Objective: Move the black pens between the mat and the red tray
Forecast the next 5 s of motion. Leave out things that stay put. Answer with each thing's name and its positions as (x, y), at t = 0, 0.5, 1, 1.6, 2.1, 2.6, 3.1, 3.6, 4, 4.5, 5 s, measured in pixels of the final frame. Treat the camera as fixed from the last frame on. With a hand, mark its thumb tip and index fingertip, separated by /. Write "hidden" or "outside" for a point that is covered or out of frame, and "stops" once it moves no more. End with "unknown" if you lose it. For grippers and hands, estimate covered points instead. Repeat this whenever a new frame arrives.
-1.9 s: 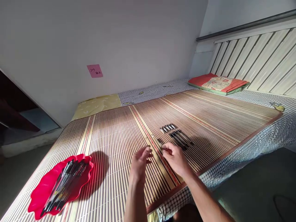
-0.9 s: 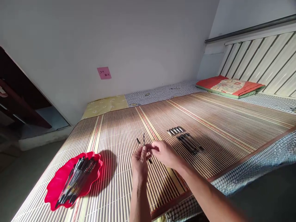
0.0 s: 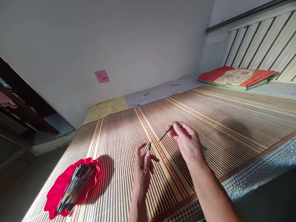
black pen (barrel): (149, 151) (157, 152) (159, 154) (157, 154) (157, 155) (156, 157) (156, 157) (156, 157) (156, 162) (158, 162) (148, 155)
thin pen refill with tip: (166, 134) (166, 134) (164, 141) hidden hidden hidden hidden hidden hidden hidden hidden
left hand: (150, 150)/(149, 148) (157, 153)/(159, 149) (160, 155)/(161, 152) (155, 153)/(160, 154) (156, 154)/(161, 155) (156, 153)/(161, 155) (157, 154)/(158, 156) (156, 152)/(160, 155) (161, 156)/(156, 160) (158, 158)/(158, 163) (149, 152)/(147, 158)
right hand: (173, 123)/(171, 125) (177, 121)/(174, 123) (169, 127)/(164, 129) (156, 141)/(150, 143) (154, 140)/(152, 145) (151, 143)/(153, 146) (151, 142)/(153, 144) (152, 141)/(154, 144) (150, 142)/(152, 144) (149, 140)/(150, 143) (165, 139)/(165, 137)

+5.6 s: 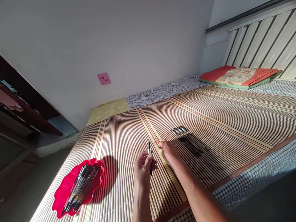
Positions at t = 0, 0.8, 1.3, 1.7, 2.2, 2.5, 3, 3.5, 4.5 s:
black pen (barrel): (150, 157) (154, 152) (153, 153) (151, 155) (92, 169) hidden hidden hidden hidden
black and clear pen cap: (160, 146) (160, 136) (156, 142) (153, 146) hidden hidden hidden hidden hidden
left hand: (153, 153)/(152, 155) (157, 154)/(155, 156) (156, 154)/(152, 158) (154, 155)/(152, 160) (90, 177)/(91, 178) unknown
right hand: (162, 149)/(159, 149) (159, 133)/(159, 132) (153, 141)/(155, 141) (148, 144)/(153, 144) (152, 142)/(154, 141) (149, 144)/(152, 144) (151, 155)/(152, 155) (191, 136)/(185, 137) unknown

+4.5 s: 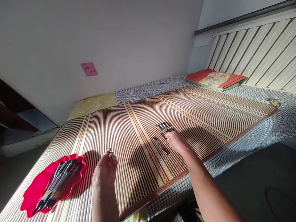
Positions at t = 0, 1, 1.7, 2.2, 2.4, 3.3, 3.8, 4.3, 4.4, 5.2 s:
black pen (barrel): (161, 146) (151, 143) (138, 149) (134, 146) (138, 147) (142, 148) (142, 148) (142, 150) (142, 150) (145, 157)
thin pen refill with tip: hidden (149, 143) (139, 142) (142, 139) (146, 141) (154, 131) (153, 134) hidden hidden hidden
left hand: (109, 153)/(110, 150) (128, 149)/(128, 149) (141, 147)/(141, 148) (143, 147)/(140, 152) (145, 147)/(144, 153) (142, 147)/(145, 152) (143, 147)/(145, 149) (141, 146)/(147, 148) (141, 147)/(147, 148) (148, 149)/(150, 152)

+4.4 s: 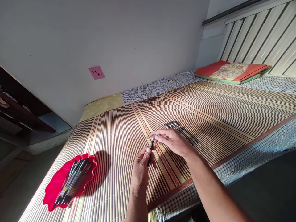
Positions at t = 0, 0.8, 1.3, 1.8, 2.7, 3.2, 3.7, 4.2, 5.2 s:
black pen (barrel): (150, 151) (154, 158) (154, 157) (154, 157) (146, 154) (144, 154) (144, 149) (148, 148) (104, 155)
black and clear pen cap: (167, 126) (167, 126) (167, 126) (167, 126) (167, 126) (162, 128) (152, 131) (147, 137) hidden
left hand: (150, 147)/(156, 149) (156, 150)/(159, 153) (156, 150)/(159, 153) (155, 149)/(159, 152) (149, 147)/(146, 153) (145, 146)/(146, 150) (147, 147)/(148, 151) (151, 148)/(151, 149) (105, 161)/(105, 162)
right hand: (154, 136)/(149, 138) (150, 138)/(155, 142) (152, 136)/(154, 141) (152, 136)/(152, 142) (159, 133)/(159, 131) (165, 134)/(161, 133) (152, 132)/(154, 134) (149, 134)/(151, 137) (150, 137)/(151, 137)

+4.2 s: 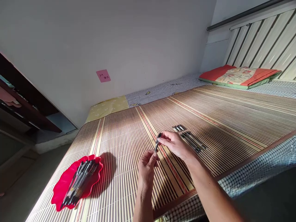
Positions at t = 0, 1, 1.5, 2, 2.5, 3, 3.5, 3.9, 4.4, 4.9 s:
black pen (barrel): (155, 152) (111, 157) hidden hidden hidden hidden hidden hidden hidden hidden
black pen (barrel): hidden hidden hidden hidden hidden hidden (176, 146) (176, 146) (166, 144) (149, 153)
thin pen refill with tip: hidden hidden hidden hidden hidden hidden (180, 140) (173, 139) (163, 144) (150, 147)
left hand: (158, 152)/(157, 153) (111, 163)/(111, 164) unknown
right hand: (157, 138)/(158, 140) (158, 140)/(158, 141) (160, 137)/(160, 138) (158, 146)/(158, 148) (187, 135)/(182, 138) (193, 141)/(187, 143) (186, 142)/(184, 145) (177, 142)/(176, 143) (169, 149)/(169, 150) (152, 153)/(155, 155)

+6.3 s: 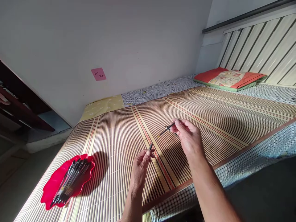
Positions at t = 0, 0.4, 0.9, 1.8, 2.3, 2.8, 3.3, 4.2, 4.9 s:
black pen (barrel): (149, 150) (150, 150) (152, 151) (151, 151) (151, 151) (148, 152) stops
thin pen refill with tip: (167, 129) (162, 134) (164, 134) (165, 132) hidden hidden hidden hidden hidden
left hand: (150, 150)/(155, 157) (151, 151)/(156, 154) (152, 152)/(156, 151) (151, 152)/(155, 151) (152, 151)/(157, 151) (151, 152)/(157, 152) (152, 152)/(157, 152) (151, 152)/(156, 152) (152, 153)/(157, 156)
right hand: (174, 120)/(173, 122) (169, 122)/(168, 124) (172, 123)/(168, 124) (173, 122)/(169, 123) (155, 137)/(151, 136) (151, 139)/(149, 141) (151, 139)/(151, 140) (149, 140)/(148, 140) (148, 140)/(147, 143)

